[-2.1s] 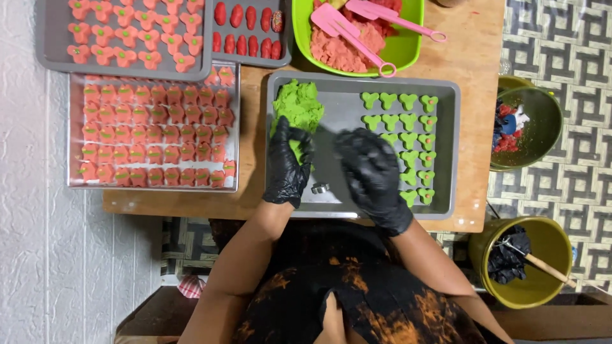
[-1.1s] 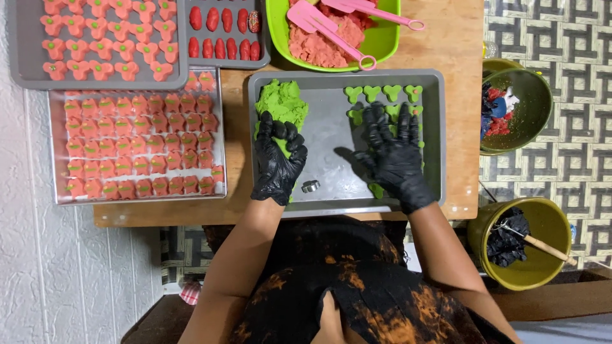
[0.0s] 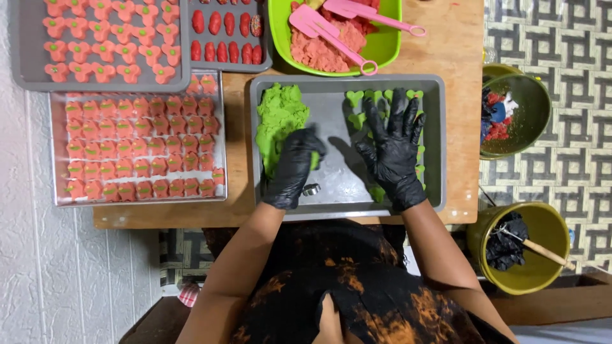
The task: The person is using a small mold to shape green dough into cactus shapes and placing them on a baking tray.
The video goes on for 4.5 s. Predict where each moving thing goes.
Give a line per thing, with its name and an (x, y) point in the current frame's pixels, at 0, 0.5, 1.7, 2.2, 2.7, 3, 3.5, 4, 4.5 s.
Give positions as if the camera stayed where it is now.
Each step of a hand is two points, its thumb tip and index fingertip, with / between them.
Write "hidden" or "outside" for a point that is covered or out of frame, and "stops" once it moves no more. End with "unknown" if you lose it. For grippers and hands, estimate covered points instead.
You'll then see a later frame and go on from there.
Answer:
small metal cookie mold: (311, 190) (311, 190) hidden hidden (389, 136) (317, 155) hidden hidden hidden
left hand: (305, 118)/(311, 136) (360, 161)/(359, 133) (348, 143)/(351, 105) (361, 160)/(356, 116) (345, 136)/(337, 99) (310, 135)/(300, 99) (313, 153)/(314, 143) (318, 148)/(313, 139) (312, 155)/(311, 146)
right hand: (353, 142)/(367, 103) (413, 123)/(440, 92) (305, 194)/(295, 190) (391, 157)/(391, 151) (395, 134)/(402, 125) (326, 154)/(325, 147) (321, 168)/(315, 141) (324, 165)/(317, 142) (320, 164)/(321, 133)

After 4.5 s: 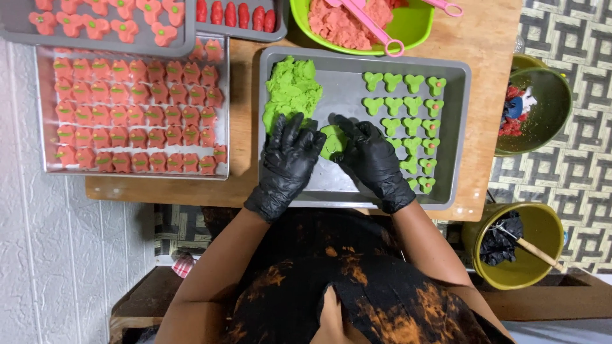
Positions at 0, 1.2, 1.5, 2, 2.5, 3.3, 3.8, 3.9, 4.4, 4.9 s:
piece of green dough: (332, 140) (327, 142) (326, 143) (327, 149) (328, 141) (330, 139) (342, 139) (346, 137) (373, 129) (375, 131)
left hand: (326, 145)/(326, 135) (324, 147)/(320, 127) (330, 135)/(324, 119) (330, 136)/(318, 124) (321, 148)/(318, 130) (328, 140)/(338, 120) (335, 146)/(348, 126) (337, 144)/(348, 129) (365, 129)/(374, 113) (380, 118)/(390, 94)
right hand: (333, 154)/(338, 122) (334, 158)/(328, 120) (341, 142)/(329, 122) (321, 123)/(311, 113) (338, 153)/(336, 124) (338, 153)/(340, 127) (356, 145)/(354, 135) (355, 161)/(346, 152) (381, 163)/(380, 132) (380, 157)/(380, 132)

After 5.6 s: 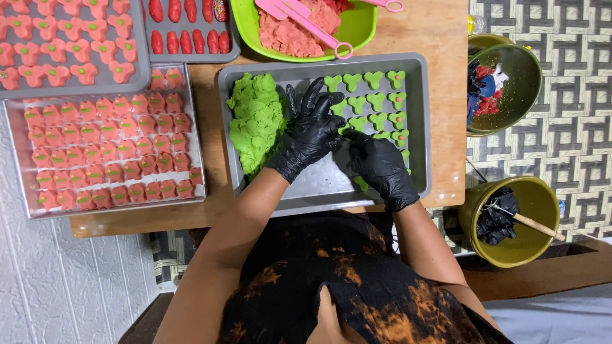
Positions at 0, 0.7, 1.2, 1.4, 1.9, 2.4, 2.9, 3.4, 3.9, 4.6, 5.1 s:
small metal cookie mold: hidden hidden (343, 118) (321, 115) (299, 117) (284, 122) (280, 126) (276, 129) (287, 139) (300, 152) hidden
left hand: (346, 118)/(343, 98) (351, 129)/(349, 108) (339, 125)/(340, 108) (317, 117)/(312, 103) (300, 121)/(293, 102) (287, 126)/(279, 105) (249, 132)/(235, 116) (276, 133)/(266, 118) (314, 149)/(307, 133) (261, 119)/(269, 155) (304, 149)/(305, 141)
right hand: (351, 150)/(348, 134) (353, 150)/(351, 130) (368, 136)/(367, 120) (356, 142)/(355, 135) (349, 148)/(360, 133) (341, 140)/(353, 126) (279, 161)/(273, 125) (286, 159)/(283, 157) (341, 159)/(332, 146) (354, 160)/(356, 138) (304, 171)/(301, 161)

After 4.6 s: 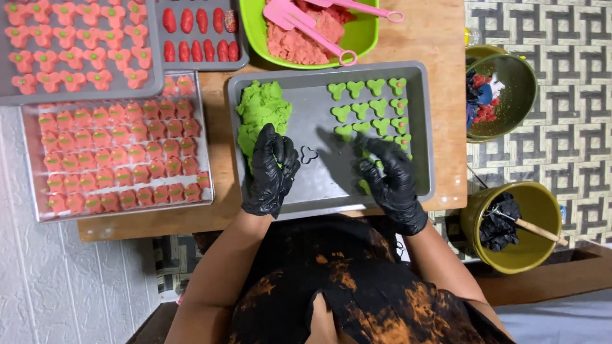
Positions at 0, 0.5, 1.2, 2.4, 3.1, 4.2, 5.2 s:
small metal cookie mold: (308, 155) hidden hidden hidden (295, 153) hidden hidden
piece of green dough: hidden hidden (307, 154) (307, 169) (316, 147) hidden hidden
left hand: (270, 124)/(278, 158) (311, 152)/(312, 145) (292, 161)/(284, 137) (313, 175)/(313, 154) (299, 157)/(286, 130) (342, 141)/(321, 99) (329, 133)/(305, 95)
right hand: (360, 162)/(361, 141) (312, 173)/(309, 163) (313, 164)/(299, 136) (309, 173)/(308, 145) (317, 151)/(323, 129) (375, 123)/(378, 107) (408, 117)/(414, 102)

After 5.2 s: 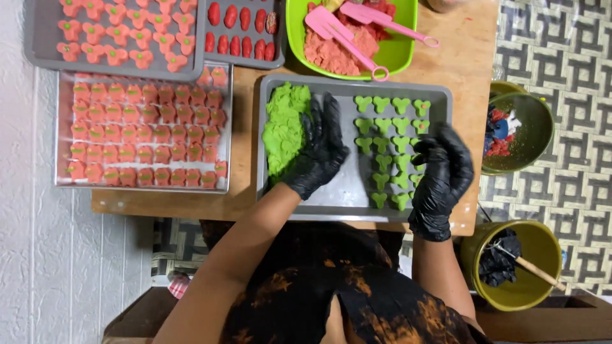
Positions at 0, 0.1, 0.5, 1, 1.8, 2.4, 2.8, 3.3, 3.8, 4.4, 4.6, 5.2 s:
small metal cookie mold: hidden hidden hidden hidden (303, 156) (291, 147) hidden hidden hidden (286, 142) stops
pink plastic spatula: (342, 38) (342, 38) (342, 38) (342, 38) (334, 141) (320, 145) (310, 146) (309, 140) stops
piece of green dough: hidden (329, 161) (316, 164) (310, 161) (302, 156) (289, 152) (289, 151) (285, 147) stops
left hand: (353, 144)/(338, 105) (300, 119)/(307, 89) (262, 131)/(286, 105) (304, 148)/(312, 136) (298, 157)/(292, 136) (289, 152)/(283, 133) (284, 143)/(279, 135) (279, 137)/(272, 131) (277, 144)/(271, 139) (279, 143)/(272, 133) (279, 146)/(274, 135) (282, 150)/(276, 134)
right hand: (436, 141)/(444, 127) (393, 154)/(395, 144) (315, 167)/(312, 156) (331, 141)/(329, 127) (347, 169)/(340, 155) (337, 165)/(335, 158) (326, 167)/(318, 162) (320, 164)/(314, 162) (318, 163)/(312, 162) (322, 162)/(317, 161) (321, 163)/(316, 161) (324, 160)/(320, 154)

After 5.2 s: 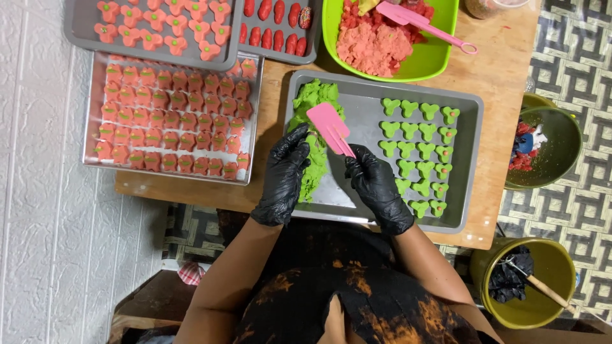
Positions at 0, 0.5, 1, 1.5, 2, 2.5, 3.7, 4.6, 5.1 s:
small metal cookie mold: (312, 137) (308, 138) (309, 140) (304, 137) (305, 137) (301, 136) (290, 137) (292, 135) (298, 136)
pink plastic spatula: (335, 134) (345, 134) (334, 135) (327, 154) (322, 164) (320, 163) (325, 140) (326, 147) (315, 166)
piece of green dough: (312, 140) (307, 137) (306, 137) (303, 137) (304, 137) (301, 136) (290, 137) (292, 135) (298, 136)
left hand: (308, 143)/(303, 126) (305, 139)/(298, 129) (306, 144)/(301, 127) (311, 145)/(301, 118) (294, 143)/(299, 113) (290, 142)/(292, 111) (289, 144)/(283, 114) (296, 153)/(294, 138) (295, 135)/(293, 116)
right hand: (348, 156)/(344, 150) (354, 160)/(347, 159) (351, 166)/(347, 146) (349, 179)/(341, 157) (350, 177)/(342, 161) (348, 175)/(342, 163) (330, 161)/(334, 151) (342, 165)/(342, 145) (335, 177)/(328, 162)

